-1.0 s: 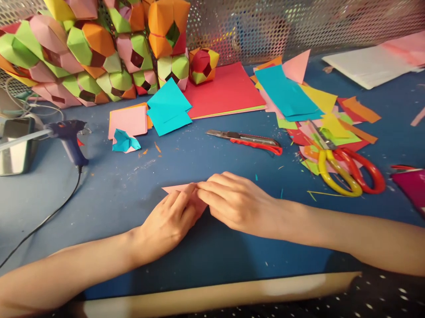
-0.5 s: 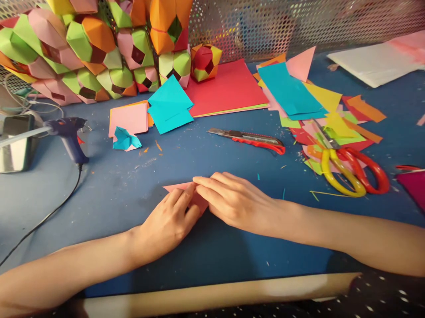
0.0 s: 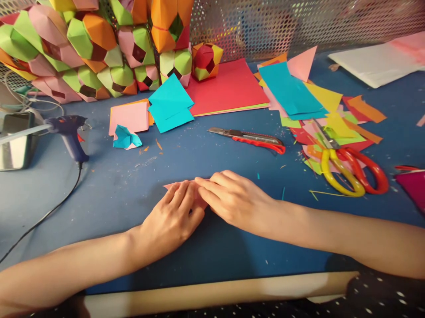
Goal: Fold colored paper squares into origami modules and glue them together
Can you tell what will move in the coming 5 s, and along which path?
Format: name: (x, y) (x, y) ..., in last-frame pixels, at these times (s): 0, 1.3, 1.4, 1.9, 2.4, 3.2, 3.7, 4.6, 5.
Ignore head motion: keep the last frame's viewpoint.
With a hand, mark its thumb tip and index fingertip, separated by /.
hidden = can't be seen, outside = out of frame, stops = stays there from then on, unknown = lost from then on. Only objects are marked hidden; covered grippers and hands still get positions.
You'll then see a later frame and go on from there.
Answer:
pink paper square: (196, 193) (190, 176) (189, 173) (191, 170) (192, 175) (187, 184) (187, 185) (192, 183) (196, 189)
left hand: (193, 212)/(200, 202) (171, 179)/(174, 183) (170, 178)/(172, 180) (175, 172)/(170, 163) (170, 175)/(174, 174) (162, 172)/(168, 176) (160, 172)/(166, 177) (167, 176)/(172, 173) (177, 182)/(174, 185)
right hand: (213, 195)/(203, 192) (210, 172)/(208, 135) (208, 175)/(212, 128) (208, 171)/(201, 139) (207, 170)/(198, 144) (202, 182)/(190, 183) (203, 184)/(191, 188) (207, 174)/(196, 170) (204, 174)/(197, 159)

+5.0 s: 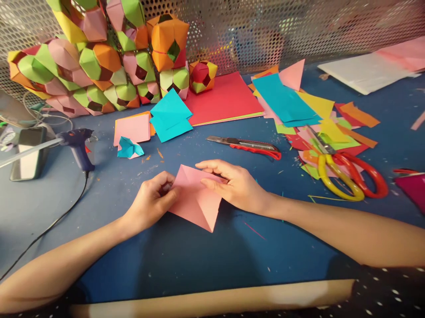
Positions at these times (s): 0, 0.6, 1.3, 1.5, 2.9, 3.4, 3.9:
pink paper square: (197, 195) (185, 186) (185, 184) (184, 181) (179, 186) (181, 193) (180, 192)
left hand: (178, 189)/(175, 192) (177, 178)/(177, 177) (176, 181)/(175, 176) (172, 178)/(172, 174) (173, 181)/(174, 170) (177, 190)/(179, 176) (176, 194)/(181, 178)
right hand: (204, 181)/(197, 166) (203, 181)/(199, 158) (203, 177)/(201, 155) (202, 177)/(204, 168) (202, 170)/(198, 176) (199, 173)/(196, 178) (198, 177)/(199, 180)

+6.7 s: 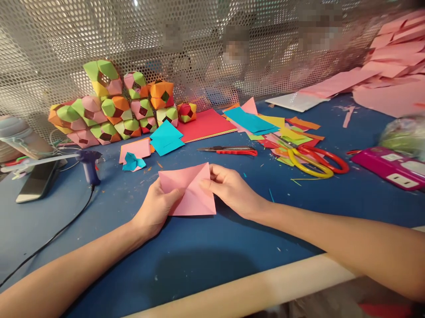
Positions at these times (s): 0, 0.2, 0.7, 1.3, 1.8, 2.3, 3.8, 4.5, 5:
pink paper square: (189, 190) (190, 191) (190, 192) (198, 190) (193, 199) (193, 204) (196, 196) (197, 207) (195, 189)
left hand: (186, 188)/(188, 178) (187, 189)/(188, 176) (186, 189)/(187, 186) (179, 189)/(179, 179) (180, 195)/(191, 181) (186, 199)/(196, 187) (179, 196)/(184, 184) (180, 204)/(189, 190) (186, 193)/(184, 184)
right hand: (200, 182)/(200, 182) (201, 181)/(198, 181) (201, 181)/(200, 184) (207, 178)/(216, 182) (205, 193)/(197, 191) (202, 195)/(193, 197) (212, 196)/(193, 170) (212, 196)/(194, 191) (212, 179)/(199, 162)

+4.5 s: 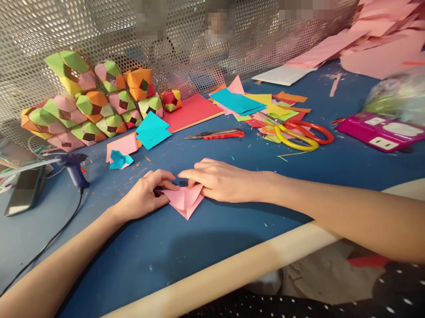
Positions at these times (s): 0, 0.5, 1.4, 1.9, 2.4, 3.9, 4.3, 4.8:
pink paper square: (185, 198) (181, 180) (177, 179) (177, 180) (176, 180) (183, 199) stops
left hand: (168, 196)/(176, 182) (172, 186)/(170, 176) (172, 178)/(169, 173) (172, 177)/(173, 167) (168, 175)/(171, 166) (179, 184)/(178, 194) (179, 183)/(178, 191) (176, 176)/(180, 183)
right hand: (198, 185)/(180, 182) (196, 168)/(182, 153) (190, 167)/(185, 158) (188, 166)/(188, 156) (189, 161)/(194, 161) (181, 188)/(182, 181) (186, 184)/(182, 179) (188, 183)/(183, 187)

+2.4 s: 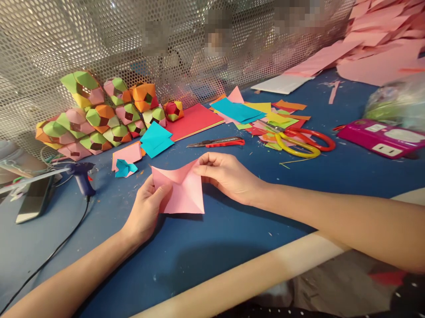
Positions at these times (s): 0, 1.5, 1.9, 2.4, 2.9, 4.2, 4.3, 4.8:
pink paper square: (180, 188) (187, 207) (185, 207) (186, 208) (189, 211) (190, 211) (189, 209) (187, 206)
left hand: (172, 183)/(175, 175) (183, 192)/(182, 202) (183, 191)/(182, 199) (180, 185)/(183, 191) (183, 188)/(185, 196) (191, 195)/(189, 197) (191, 196)/(188, 196) (188, 193)/(188, 195)
right hand: (192, 169)/(197, 170) (185, 196)/(185, 189) (190, 192)/(186, 187) (192, 191)/(187, 195) (185, 195)/(191, 197) (195, 193)/(188, 197) stops

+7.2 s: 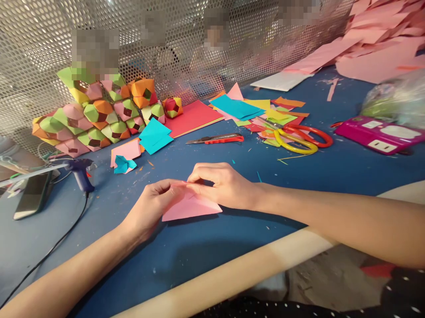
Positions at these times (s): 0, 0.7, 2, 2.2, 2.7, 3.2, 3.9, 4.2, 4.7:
left hand: (187, 185)/(191, 190) (187, 188)/(187, 203) (184, 192)/(192, 189) (182, 199)/(190, 184) (185, 190)/(192, 185) (188, 191)/(193, 190) (188, 191)/(188, 193) (185, 187)/(186, 196) (185, 191)/(184, 199)

